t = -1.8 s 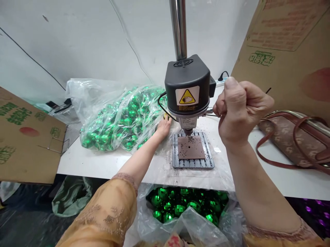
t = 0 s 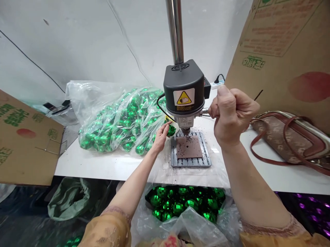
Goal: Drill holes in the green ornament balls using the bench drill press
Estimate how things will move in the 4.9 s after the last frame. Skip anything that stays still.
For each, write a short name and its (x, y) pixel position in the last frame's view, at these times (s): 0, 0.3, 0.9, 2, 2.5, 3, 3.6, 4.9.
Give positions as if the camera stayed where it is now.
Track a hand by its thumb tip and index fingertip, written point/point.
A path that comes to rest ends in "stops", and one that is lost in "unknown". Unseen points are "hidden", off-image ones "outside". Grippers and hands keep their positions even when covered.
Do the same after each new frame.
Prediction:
drill press feed lever: (206, 112) (205, 112) (206, 113) (206, 113) (207, 115) (206, 113) (208, 104) (208, 105)
green ornament ball: (171, 130) (179, 140) (185, 142) (187, 144) (187, 144) (188, 143) (179, 145) hidden
left hand: (170, 126)/(172, 123) (181, 141)/(179, 133) (189, 146)/(184, 135) (192, 149)/(187, 137) (192, 149)/(187, 137) (193, 148)/(186, 137) (181, 143)/(176, 138) (174, 128)/(171, 125)
right hand: (221, 88)/(220, 115) (221, 87)/(223, 113) (222, 89)/(220, 114) (221, 113)/(226, 131) (215, 123)/(228, 138) (218, 98)/(221, 122) (207, 63)/(215, 77) (209, 61)/(215, 79)

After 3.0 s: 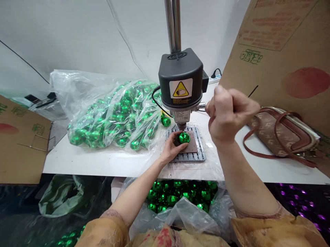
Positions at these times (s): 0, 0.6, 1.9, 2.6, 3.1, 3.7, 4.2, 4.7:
drill press feed lever: (203, 106) (205, 97) (205, 98) (205, 99) (206, 99) (203, 106) (204, 107) (205, 109)
green ornament ball: (183, 139) (174, 141) hidden hidden hidden hidden hidden hidden
green ornament ball: (166, 121) (166, 121) (168, 125) (180, 134) (183, 138) stops
left hand: (188, 143)/(182, 132) (176, 139)/(172, 134) (169, 123)/(166, 120) (183, 140)/(178, 130) (188, 143)/(183, 134) stops
right hand: (216, 90)/(219, 116) (207, 52)/(215, 67) (208, 49)/(214, 70) (209, 47)/(215, 69) (209, 45)/(217, 68) (220, 86)/(223, 115) (218, 108)/(224, 127) (212, 123)/(221, 136)

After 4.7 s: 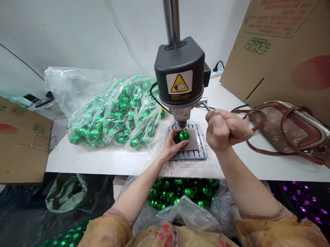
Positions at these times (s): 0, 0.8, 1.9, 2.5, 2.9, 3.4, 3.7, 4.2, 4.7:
drill press feed lever: (206, 106) (205, 101) (205, 98) (206, 101) (208, 100) (208, 101) (206, 103) (205, 103) (207, 106)
green ornament ball: hidden hidden (162, 119) (175, 137) (178, 136) (183, 137) stops
left hand: (189, 141)/(182, 131) (176, 200)/(175, 194) (163, 116)/(165, 113) (179, 141)/(173, 129) (183, 140)/(180, 129) (189, 141)/(182, 130) stops
right hand: (214, 121)/(224, 134) (222, 49)/(224, 84) (222, 49)/(223, 88) (223, 45)/(223, 87) (226, 45)/(226, 88) (225, 51)/(225, 91) (226, 90)/(224, 117) (221, 106)/(228, 125) (215, 118)/(225, 133)

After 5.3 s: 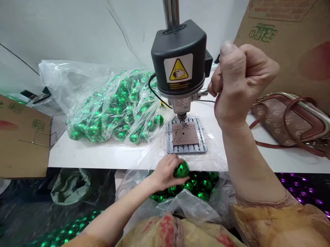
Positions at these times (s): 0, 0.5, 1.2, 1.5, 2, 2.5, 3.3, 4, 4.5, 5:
green ornament ball: (159, 120) (159, 120) (171, 128) (177, 130) (183, 130) (183, 130) (183, 131) (179, 135) hidden hidden
green ornament ball: (151, 126) (151, 126) (151, 126) (151, 126) (151, 126) (151, 126) (151, 126) (151, 126) (151, 126) (159, 128)
left hand: (187, 176)/(184, 163) (165, 134)/(172, 132) (174, 128)/(172, 120) (180, 132)/(176, 122) (187, 135)/(182, 124) (188, 136)/(182, 124) (189, 135)/(183, 124) (186, 137)/(179, 129) (165, 195)/(171, 189) (154, 129)/(157, 125)
right hand: (225, 45)/(229, 84) (226, 48)/(224, 90) (229, 50)/(221, 93) (228, 51)/(221, 93) (230, 54)/(224, 93) (226, 80)/(227, 110) (217, 104)/(226, 122) (223, 45)/(226, 84) (227, 46)/(228, 85) (228, 49)/(223, 89)

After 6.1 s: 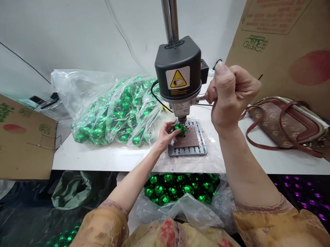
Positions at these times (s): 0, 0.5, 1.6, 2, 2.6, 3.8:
left hand: (180, 129)/(174, 123) (188, 137)/(182, 126) stops
right hand: (221, 63)/(219, 97) (221, 64)/(219, 96) (214, 106)/(225, 123) (212, 111)/(225, 126) (215, 50)/(220, 83) (219, 74)/(220, 104)

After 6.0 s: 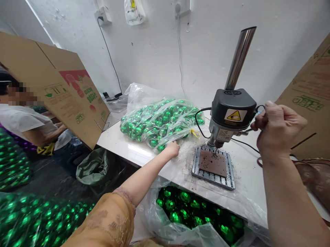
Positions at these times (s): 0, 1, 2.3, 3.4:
left hand: (179, 151)/(181, 148) (211, 151)/(207, 146) (218, 162)/(213, 152) (219, 160)/(212, 151)
right hand: (264, 105)/(264, 121) (272, 98)/(267, 120) (266, 131)/(268, 150) (269, 115)/(269, 137)

